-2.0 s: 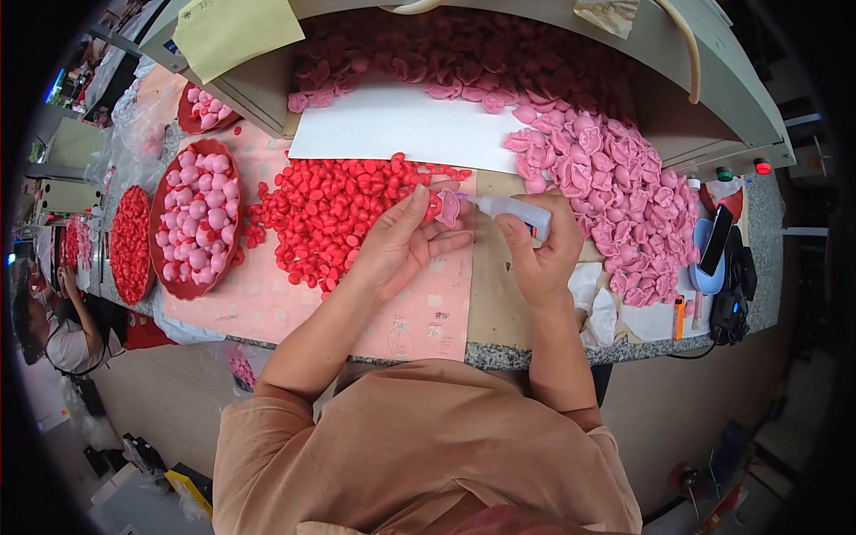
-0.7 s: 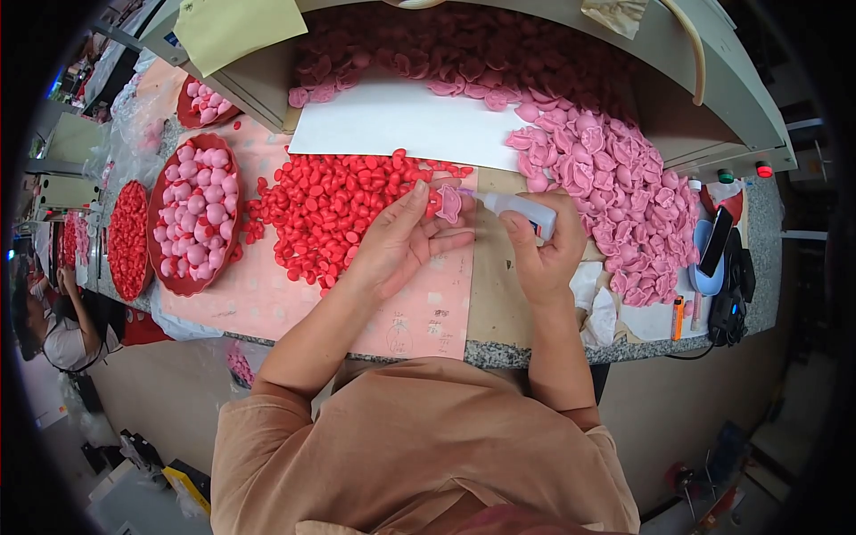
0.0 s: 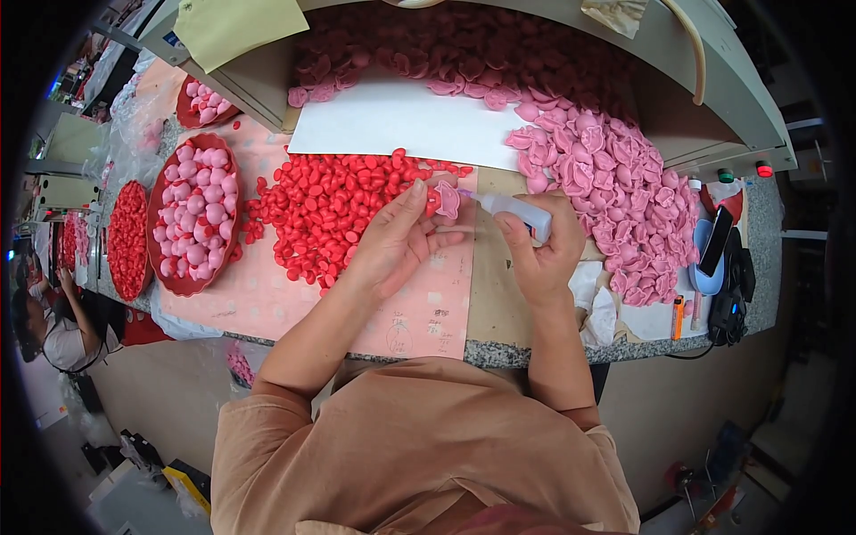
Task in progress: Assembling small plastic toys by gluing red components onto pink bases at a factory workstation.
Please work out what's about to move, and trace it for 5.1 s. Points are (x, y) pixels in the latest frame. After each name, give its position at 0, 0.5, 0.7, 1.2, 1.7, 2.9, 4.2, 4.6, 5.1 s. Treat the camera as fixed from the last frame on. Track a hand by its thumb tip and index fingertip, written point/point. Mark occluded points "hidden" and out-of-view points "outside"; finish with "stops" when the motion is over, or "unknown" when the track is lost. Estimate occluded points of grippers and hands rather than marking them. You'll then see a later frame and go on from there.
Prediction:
pink half-shell with red piece: (443, 201) (445, 195) (450, 194) (454, 191) (452, 193) (448, 192) (440, 181) (443, 188) (444, 190)
left hand: (415, 183)/(451, 179) (418, 185)/(448, 173) (422, 187)/(448, 169) (441, 204)/(450, 168) (451, 216)/(450, 169) (448, 214)/(446, 168) (424, 189)/(435, 160) (416, 181)/(442, 163) (420, 183)/(443, 165)

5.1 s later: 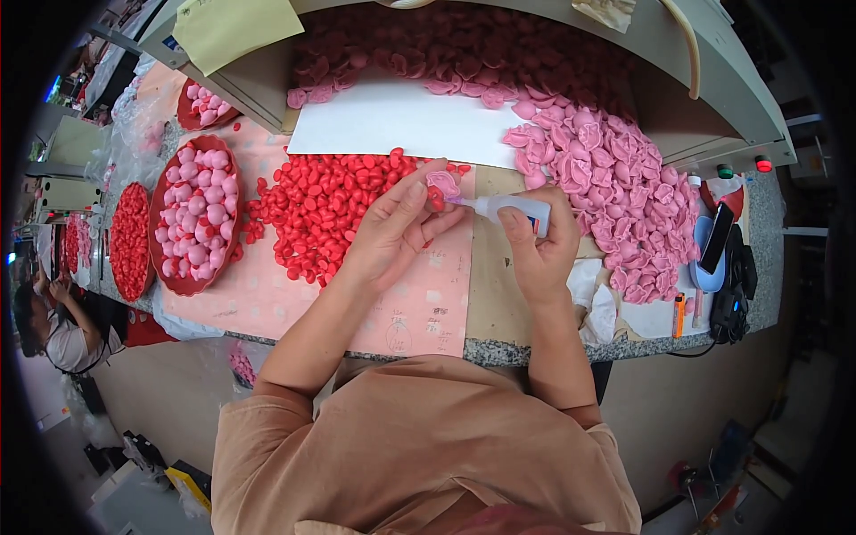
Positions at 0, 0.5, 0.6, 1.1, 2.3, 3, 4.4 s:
small glue bottle with purple nozzle: (516, 213) (560, 191) (587, 173) (552, 181) (529, 207) stops
left hand: (417, 181)/(441, 163) (415, 182)/(439, 162) (412, 180)/(438, 162) (405, 177)/(439, 161) (414, 180)/(434, 158) (413, 181)/(434, 159) (426, 187)/(455, 175)
right hand: (503, 210)/(516, 206) (559, 191)/(560, 191) (578, 183)/(582, 181) (532, 171)/(551, 172) (516, 209)/(529, 201) (511, 208)/(525, 201) (507, 212)/(521, 204)

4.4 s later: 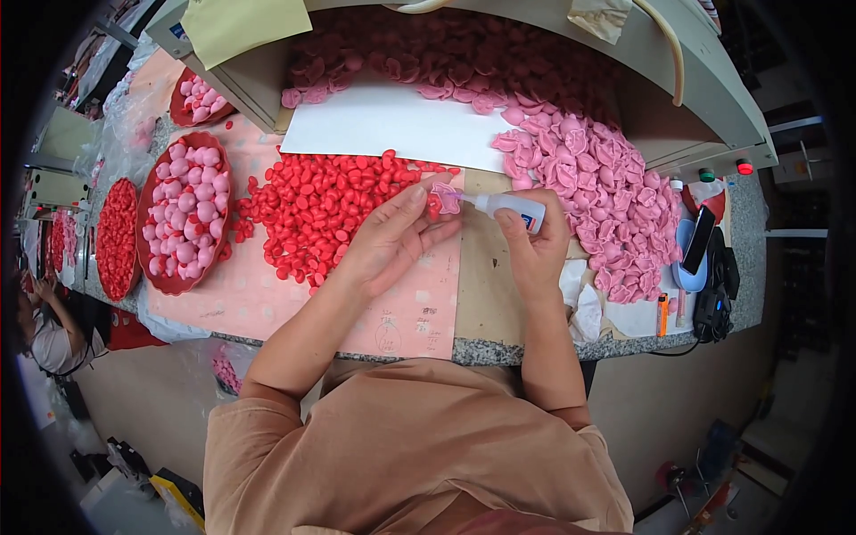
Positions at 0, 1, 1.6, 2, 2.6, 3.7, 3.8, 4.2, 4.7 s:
small glue bottle with purple nozzle: (514, 210) (557, 238) (542, 260) (541, 258) (550, 225) (504, 240) (498, 243) (511, 233) (504, 241)
pink half-shell with red piece: (443, 201) (431, 192) (441, 201) (451, 207) (456, 218) (455, 214) (451, 211) (461, 220) (459, 226)
plain pink half-shell: hidden hidden (526, 241) (524, 241) (505, 205) (463, 211) (458, 211) (466, 219) (464, 224)
left hand: (419, 188)/(446, 177) (402, 182)/(428, 168) (415, 193)/(442, 178) (423, 197)/(450, 182) (432, 214)/(457, 196) (440, 212)/(458, 194) (446, 220)/(457, 196) (453, 237)/(458, 200) (447, 240)/(454, 209)
right hand: (497, 213)/(510, 205) (550, 231)/(563, 219) (529, 256)/(536, 233) (524, 255)/(530, 231) (501, 228)/(507, 198) (463, 235)/(465, 202) (460, 236)/(463, 203) (462, 243)/(472, 200) (454, 250)/(471, 209)

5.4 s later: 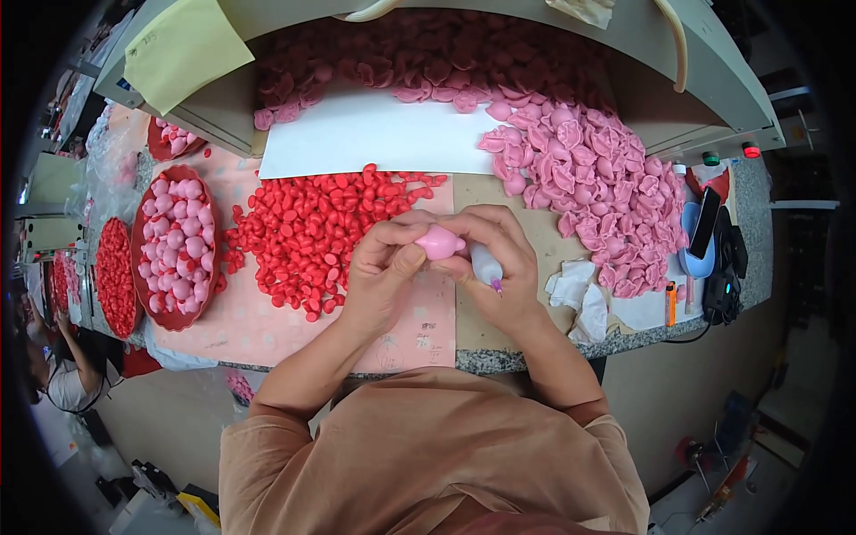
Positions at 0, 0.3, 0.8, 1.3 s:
small glue bottle with purple nozzle: (487, 265) (500, 249) (496, 248) (490, 245)
pink half-shell with red piece: (437, 245) (428, 236) (427, 233) (424, 227)
plain pink half-shell: (439, 242) (429, 234) (429, 232) (425, 224)
left hand: (412, 253)/(417, 236) (402, 246)/(406, 224) (403, 247)/(407, 223) (397, 236)/(402, 215)
right hand: (436, 266)/(446, 223) (447, 249)/(449, 227) (451, 241)/(451, 229) (445, 238)/(446, 218)

